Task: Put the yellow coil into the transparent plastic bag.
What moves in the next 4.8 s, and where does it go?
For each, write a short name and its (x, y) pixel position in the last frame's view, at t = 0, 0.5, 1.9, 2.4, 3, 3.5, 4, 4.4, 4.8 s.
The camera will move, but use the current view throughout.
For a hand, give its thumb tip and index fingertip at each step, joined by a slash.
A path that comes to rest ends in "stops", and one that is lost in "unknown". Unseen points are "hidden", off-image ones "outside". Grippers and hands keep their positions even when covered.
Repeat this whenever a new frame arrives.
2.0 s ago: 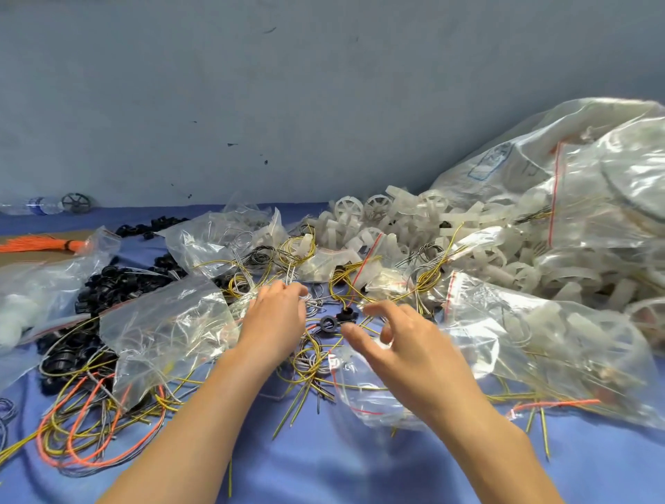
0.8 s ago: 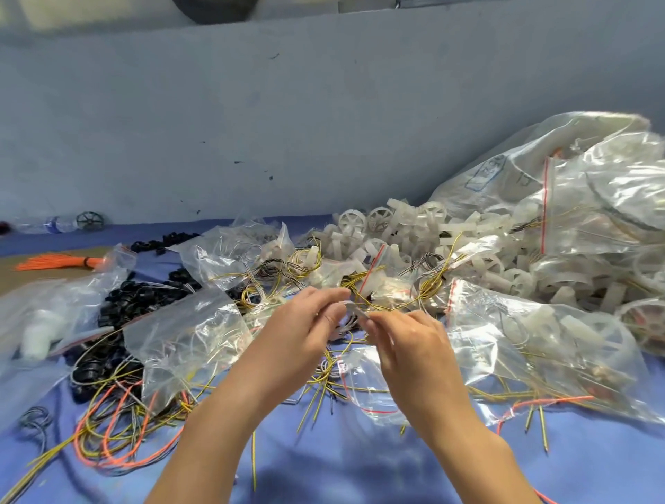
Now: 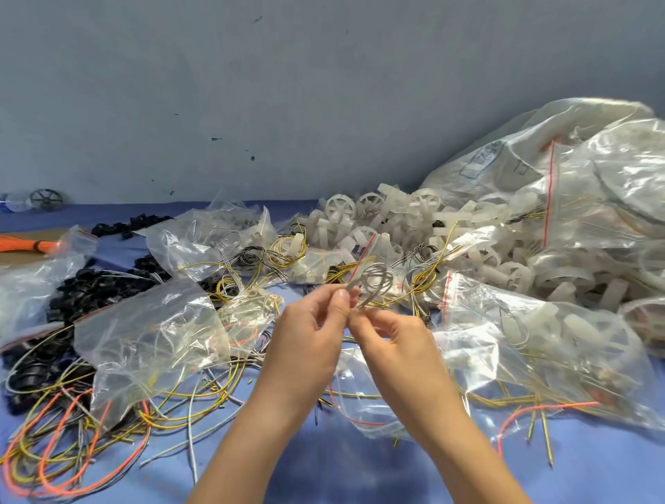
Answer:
clear zip bag with red seal: (364, 400) (364, 400) (392, 328) (450, 392) (377, 395) stops
grey wire coil: (372, 281) (355, 318) hidden (473, 387) stops
black wire coil: hidden hidden hidden hidden (261, 254) (302, 258) (350, 263) (350, 273) (365, 296)
left hand: (344, 291)/(363, 295) (334, 337)/(335, 368) unknown
right hand: (348, 309)/(337, 324) (338, 349)/(344, 345) (300, 367)/(288, 364) (309, 370)/(293, 353) (369, 306)/(353, 317) (385, 310)/(370, 302) (359, 291)/(356, 260) (362, 279)/(335, 279) (376, 271)/(375, 303)

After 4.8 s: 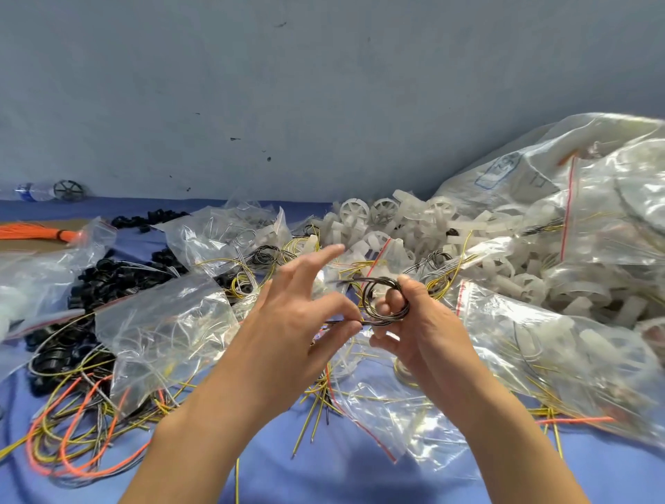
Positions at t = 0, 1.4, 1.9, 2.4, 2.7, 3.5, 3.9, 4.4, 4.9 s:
clear zip bag with red seal: (395, 410) (450, 393) (459, 380) (403, 422) (379, 392) (396, 404) stops
yellow wire coil: (442, 283) (442, 283) (442, 283) (442, 283) (442, 283) (448, 287) (436, 261) (400, 264) (444, 246)
white wire coil: hidden hidden hidden hidden hidden hidden (425, 349) (401, 266) (349, 277)
left hand: (361, 323)/(354, 322) (372, 388)/(367, 388) unknown
right hand: (394, 274)/(394, 306) (346, 354)/(346, 358) (324, 337)/(315, 336) (376, 327)/(364, 330) (385, 320)/(372, 325) (522, 283)/(514, 269) (530, 286)/(522, 273) (417, 275)/(413, 270) (449, 260)/(444, 267)

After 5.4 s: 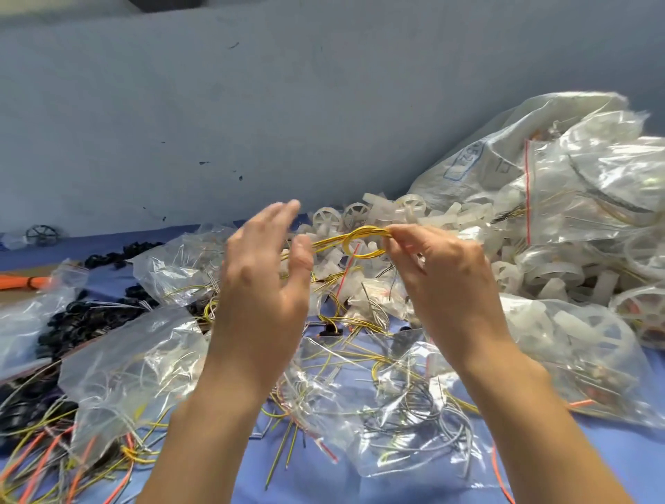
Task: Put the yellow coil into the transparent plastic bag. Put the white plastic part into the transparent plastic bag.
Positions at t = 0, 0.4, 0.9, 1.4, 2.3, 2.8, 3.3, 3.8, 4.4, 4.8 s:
clear zip bag with red seal: (384, 410) (384, 410) (384, 410) (384, 410) (384, 350) (358, 347) (296, 417) (309, 409) (344, 415) (344, 415)
yellow wire coil: (364, 242) (338, 278) (306, 267) (233, 290) (266, 422) (306, 424) (341, 425) (371, 426) stops
left hand: (299, 238)/(295, 205) (301, 285)/(303, 290) (313, 298)/(342, 302) (227, 322)/(243, 332) (311, 372)/(305, 362) unknown
right hand: (388, 235)/(382, 229) (369, 272)/(361, 268) (320, 293)/(304, 294) (300, 343)/(308, 323) (263, 354)/(265, 354) (243, 371)/(249, 374) (306, 332)/(292, 341) (330, 361)/(325, 351) (397, 299)/(377, 287) (400, 297)/(380, 287)

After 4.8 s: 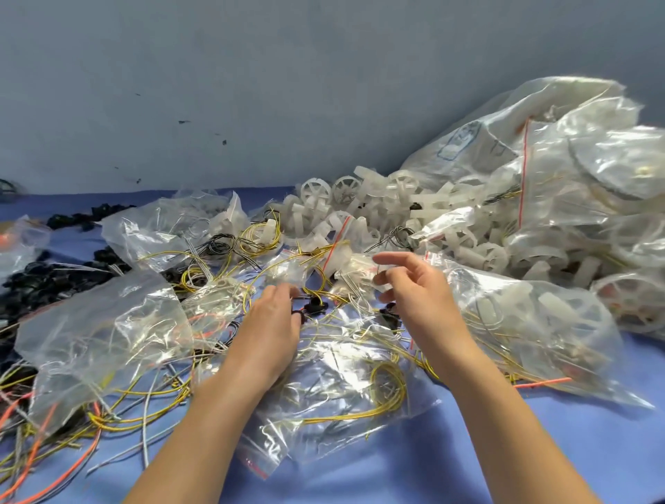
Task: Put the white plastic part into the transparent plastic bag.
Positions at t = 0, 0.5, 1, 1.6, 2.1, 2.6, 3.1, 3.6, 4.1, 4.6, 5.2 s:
clear zip bag with red seal: (338, 385) (338, 385) (347, 381) (300, 369) (300, 369) (300, 369) (300, 369) (300, 369) (300, 369) (300, 369) (326, 366)
black plastic ring: (297, 315) (168, 362) hidden hidden (317, 387) stops
white plastic wheel part: (262, 233) (262, 233) (262, 233) (262, 233) (262, 233) (262, 233) (269, 231) (291, 257) (298, 232) (120, 313) (228, 343)
yellow wire coil: (258, 239) (258, 239) (258, 239) (258, 239) (258, 239) (258, 239) (268, 222) (257, 281) (244, 303) stops
left hand: (299, 308)/(300, 291) (162, 358)/(173, 348) (242, 356)/(264, 365) (168, 276)/(185, 281) (208, 250)/(217, 245) (234, 244)/(239, 230) (251, 216)/(253, 213) (276, 272)/(293, 267) (218, 236)/(231, 229) (114, 321)/(106, 343) (201, 344)/(217, 352)
right hand: (391, 270)/(371, 259) (211, 424)/(217, 360) (240, 343)/(248, 346) (255, 295)/(242, 314) (276, 256)/(260, 258) (309, 255)/(290, 250) (340, 248)/(323, 239) (257, 268)/(311, 226) (263, 244)/(305, 191) (177, 389)/(211, 302) (211, 335)/(216, 325)

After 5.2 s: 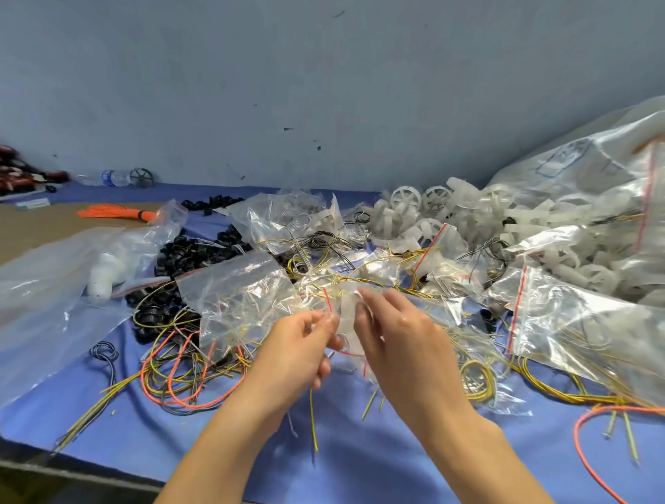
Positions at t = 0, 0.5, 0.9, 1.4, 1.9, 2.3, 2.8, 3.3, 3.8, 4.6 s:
clear zip bag with red seal: (442, 348) (422, 324) (380, 343) (395, 356) (395, 356) (395, 356) (395, 356) (395, 356) (395, 356) (436, 346)
white plastic wheel part: (351, 317) (383, 320) (407, 322) (436, 325) stops
white plastic wheel part: hidden hidden hidden hidden (419, 238) (399, 225) (416, 259) (446, 244) (276, 294) (309, 318)
yellow wire coil: hidden hidden hidden (423, 252) (422, 256) (400, 230) (397, 265) (389, 279) stops
right hand: (355, 305)/(352, 299) (339, 345)/(315, 315) (378, 298)/(361, 291) (408, 271)/(390, 268) (505, 243)/(489, 238) (494, 246)/(479, 239) (402, 258)/(431, 228) (450, 227)/(460, 211) (322, 321)/(351, 259) (345, 329)/(348, 331)

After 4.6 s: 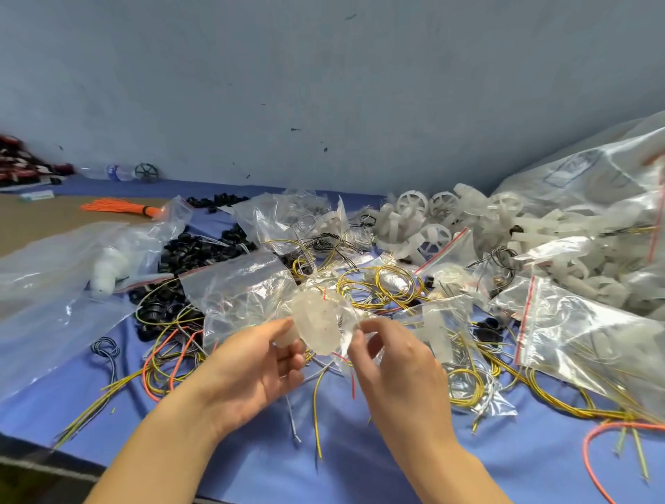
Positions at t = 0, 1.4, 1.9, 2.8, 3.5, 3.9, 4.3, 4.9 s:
clear zip bag with red seal: (442, 353) (386, 351) (384, 346) (399, 358) stops
white plastic wheel part: (314, 321) (392, 350) (388, 343) (405, 344) stops
small zip bag of metal parts: hidden hidden hidden (296, 309) (296, 309) (296, 309) (308, 307) (311, 255)
left hand: (297, 323)/(302, 335) (349, 342)/(363, 354) (390, 355)/(385, 369) (204, 280)/(217, 281) (281, 309)/(291, 299) (273, 319)/(269, 318) (304, 316)/(311, 290) (291, 235)/(291, 239)
right hand: (351, 333)/(355, 336) (404, 327)/(391, 309) (415, 332)/(405, 302) (482, 308)/(459, 264) (485, 287)/(471, 261) (413, 314)/(400, 306) (417, 321)/(405, 319) (418, 305)/(401, 293)

